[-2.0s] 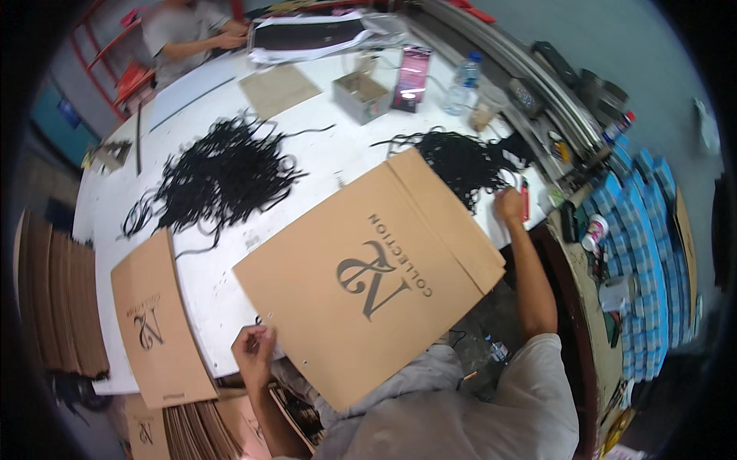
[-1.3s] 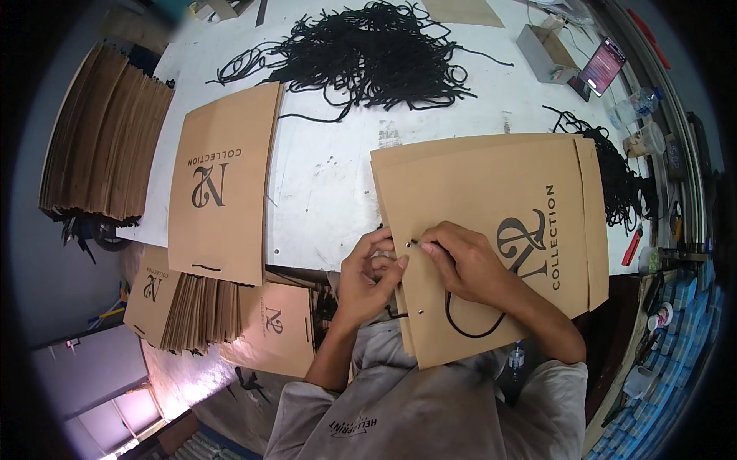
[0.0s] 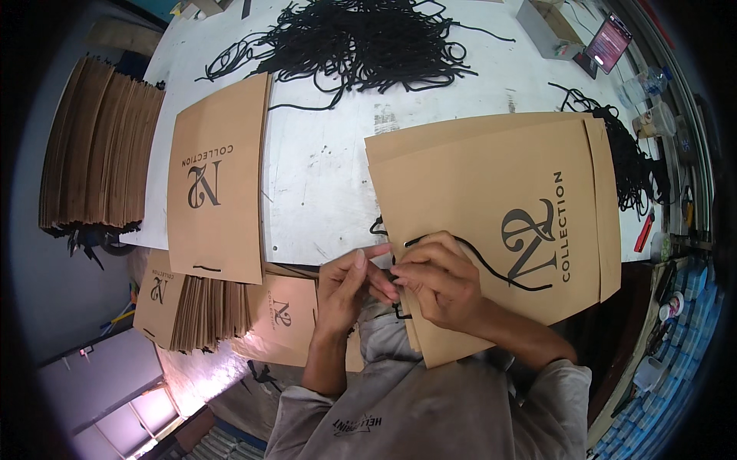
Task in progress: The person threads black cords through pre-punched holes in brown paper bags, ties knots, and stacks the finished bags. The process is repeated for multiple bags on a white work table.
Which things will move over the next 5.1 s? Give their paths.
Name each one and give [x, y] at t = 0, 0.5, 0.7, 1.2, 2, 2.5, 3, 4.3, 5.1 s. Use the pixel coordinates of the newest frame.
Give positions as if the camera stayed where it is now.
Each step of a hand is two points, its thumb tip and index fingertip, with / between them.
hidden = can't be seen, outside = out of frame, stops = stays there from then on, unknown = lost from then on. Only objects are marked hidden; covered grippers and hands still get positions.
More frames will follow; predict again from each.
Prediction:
brown paper bag with logo: [495, 236] [493, 234] [492, 233] [496, 233] [500, 226] [497, 225] [501, 224] [493, 227] [294, 177]
black cord: [474, 253] [467, 273] [471, 269] [465, 258] [395, 249] [387, 255] [417, 238] [403, 231] [210, 314]
left hand: [355, 249]/[390, 247] [373, 260]/[366, 251] [375, 255]/[371, 246] [363, 286]/[367, 286] [393, 272]/[397, 247] [404, 297]/[401, 253] [347, 296]/[334, 282] [366, 302]/[366, 301] [196, 308]/[200, 307]
right hand: [408, 285]/[397, 271] [396, 257]/[394, 245] [401, 255]/[393, 249] [395, 255]/[390, 240] [451, 292]/[451, 282] [430, 295]/[428, 285] [418, 293]/[422, 269] [400, 292]/[393, 279] [604, 210]/[614, 193]

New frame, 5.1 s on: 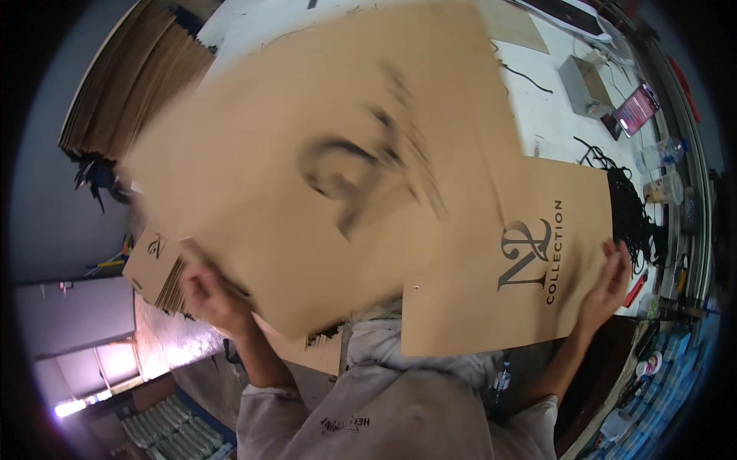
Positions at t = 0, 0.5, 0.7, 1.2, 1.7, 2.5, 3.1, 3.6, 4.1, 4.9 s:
brown paper bag with logo: [334, 167] [255, 161] stops
brown paper bag with logo: [524, 264] [504, 246] [504, 246] [503, 253] [515, 255] [509, 256] [506, 259] [502, 261] [501, 257] [501, 249]
black cord: [219, 274] [217, 236] stops
black cord: hidden hidden hidden [519, 209] [524, 223] [515, 279] [481, 238] [482, 249] [473, 228] [473, 237]
left hand: [204, 265]/[208, 266] [215, 253]/[216, 240] [214, 258]/[213, 241] [410, 236]/[401, 224] [416, 245]/[414, 230] [376, 249]/[375, 234] [400, 249]/[397, 234] [408, 248]/[412, 240] [357, 256]/[362, 259] [405, 291]/[411, 276]
right hand: [600, 259]/[612, 246] [619, 249]/[621, 249] [638, 250]/[634, 249] [502, 248]/[505, 235] [447, 236]/[440, 223] [433, 246]/[429, 233] [417, 247]/[415, 236] [419, 244]/[412, 242] [408, 244]/[408, 239] [442, 301]/[442, 294]

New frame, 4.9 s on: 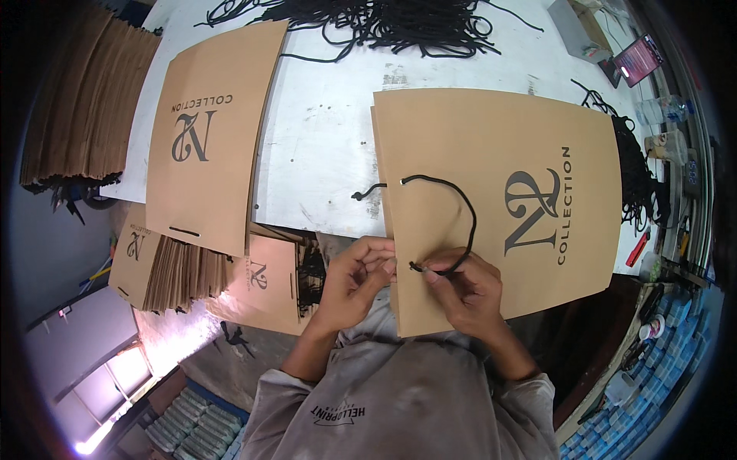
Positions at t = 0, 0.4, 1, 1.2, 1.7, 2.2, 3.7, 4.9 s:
brown paper bag with logo: [497, 207] [498, 209] [496, 207] [501, 208] [493, 208] [498, 203] [513, 217] [515, 209]
black cord: [464, 195] [460, 200] [454, 198] [420, 219] [405, 217] [405, 212] [380, 202] [380, 202]
left hand: [389, 265]/[395, 246] [395, 272]/[396, 244] [389, 269]/[386, 246] [299, 242]/[287, 234] [406, 274]/[401, 258] [388, 271]/[382, 276] [322, 240]/[317, 227] [304, 183]/[308, 183]
right hand: [433, 274]/[432, 266] [426, 273]/[431, 264] [424, 268]/[434, 258] [432, 267]/[448, 243] [428, 263]/[430, 257] [410, 264]/[403, 253] [592, 78]/[604, 35] [503, 307]/[518, 283]

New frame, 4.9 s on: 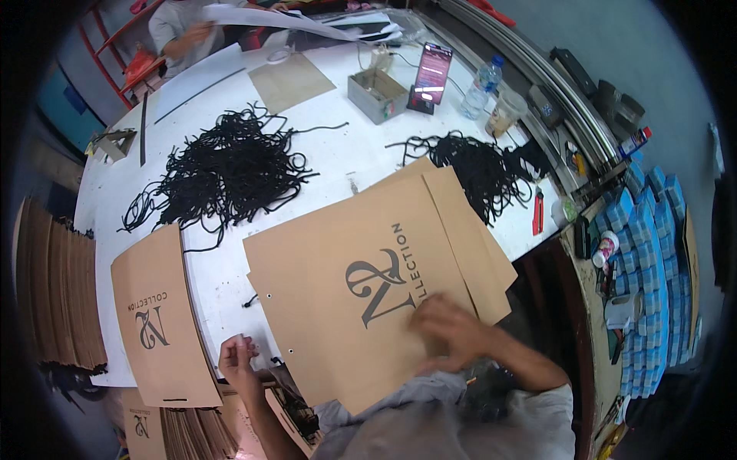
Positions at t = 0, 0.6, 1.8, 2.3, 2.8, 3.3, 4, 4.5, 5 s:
brown paper bag with logo: [368, 287] [373, 298] [362, 313] [355, 308] [352, 315] [369, 308] [370, 306] [388, 302] [378, 302]
black cord: hidden [522, 203] [356, 282] [362, 293] [321, 333] [362, 328] [332, 303] [356, 289] [349, 305]
left hand: [238, 339]/[242, 338] [286, 348]/[281, 345] [312, 341]/[303, 320] [297, 344]/[287, 332] [303, 335]/[288, 305] [290, 343]/[280, 336] [280, 385]/[277, 377] [319, 362]/[299, 344] [314, 365]/[314, 343]
right hand: [420, 354]/[418, 331] [508, 214]/[507, 207] [324, 323]/[315, 323] [321, 328]/[309, 317] [329, 374]/[313, 378] [307, 337]/[302, 334] [300, 339]/[297, 332] [414, 299]/[415, 293] [356, 362]/[352, 357]

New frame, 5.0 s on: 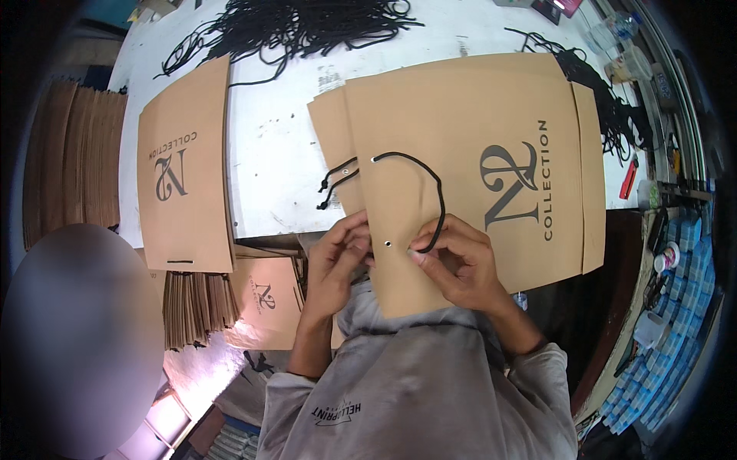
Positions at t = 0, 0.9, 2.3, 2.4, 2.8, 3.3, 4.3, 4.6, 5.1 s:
brown paper bag with logo: [472, 182] [476, 176] [480, 173] [481, 174] [474, 172] [469, 174] [339, 196] [159, 173] [185, 185]
black cord: [433, 175] [386, 198] [386, 189] [387, 185] [383, 186] [380, 187] [273, 301] [189, 278] [199, 272]
left hand: [362, 241]/[370, 213] [300, 244]/[284, 237] [374, 257]/[369, 234] [368, 253]/[356, 238] [357, 245]/[351, 240] [354, 251]/[355, 249] [232, 298]/[239, 299] [163, 287]/[172, 290] [174, 274]/[180, 272]
right hand: [418, 251]/[416, 243] [409, 236]/[413, 218] [377, 259]/[371, 249] [382, 233]/[379, 223] [375, 241]/[374, 237] [378, 242]/[371, 237] [449, 234]/[455, 180] [449, 234]/[447, 205] [419, 230]/[413, 202]

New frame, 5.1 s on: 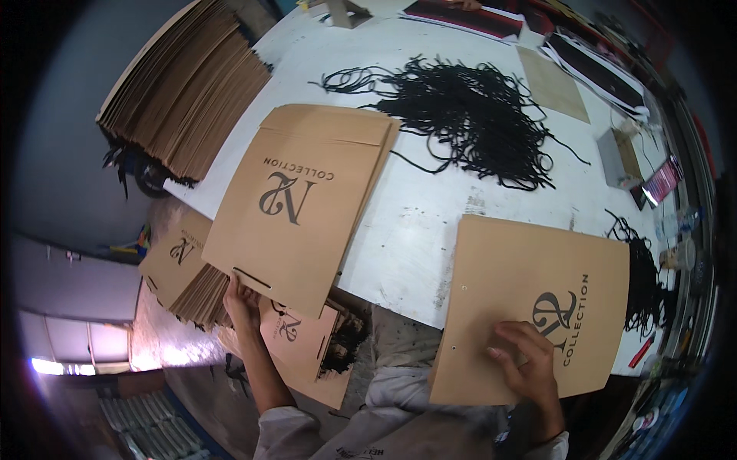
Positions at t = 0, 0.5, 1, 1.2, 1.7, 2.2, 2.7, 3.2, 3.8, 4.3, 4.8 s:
brown paper bag with logo: [299, 205] [238, 175] [296, 208] [291, 204] [304, 203] [300, 200] [302, 194] [298, 192] [282, 182] stops
black cord: [252, 277] [198, 270] [237, 285] [245, 279] [248, 277] [248, 277] [248, 277] [248, 277] hidden hidden hidden
stack of brown paper bags: [306, 207] [306, 207] [306, 207] [306, 207] [310, 207] [303, 203] [306, 197] [302, 197] [290, 194] stops
left hand: [235, 268]/[241, 270] [203, 291]/[196, 283] [243, 304]/[237, 289] [248, 297]/[249, 281] [232, 179]/[221, 182] [253, 162]/[241, 165] [258, 159]/[242, 156] [275, 138]/[251, 123] [379, 131]/[372, 116] [377, 128]/[370, 110] [380, 142]/[386, 100]
right hand: [493, 352]/[501, 332] [484, 343]/[489, 325] [500, 353]/[503, 345] [482, 354]/[483, 346] [360, 221]/[379, 221] [324, 207]/[348, 190] [331, 201]/[369, 169] [335, 209]/[370, 180] [538, 304]/[577, 256] [635, 306]/[644, 303] [636, 307]/[637, 306]

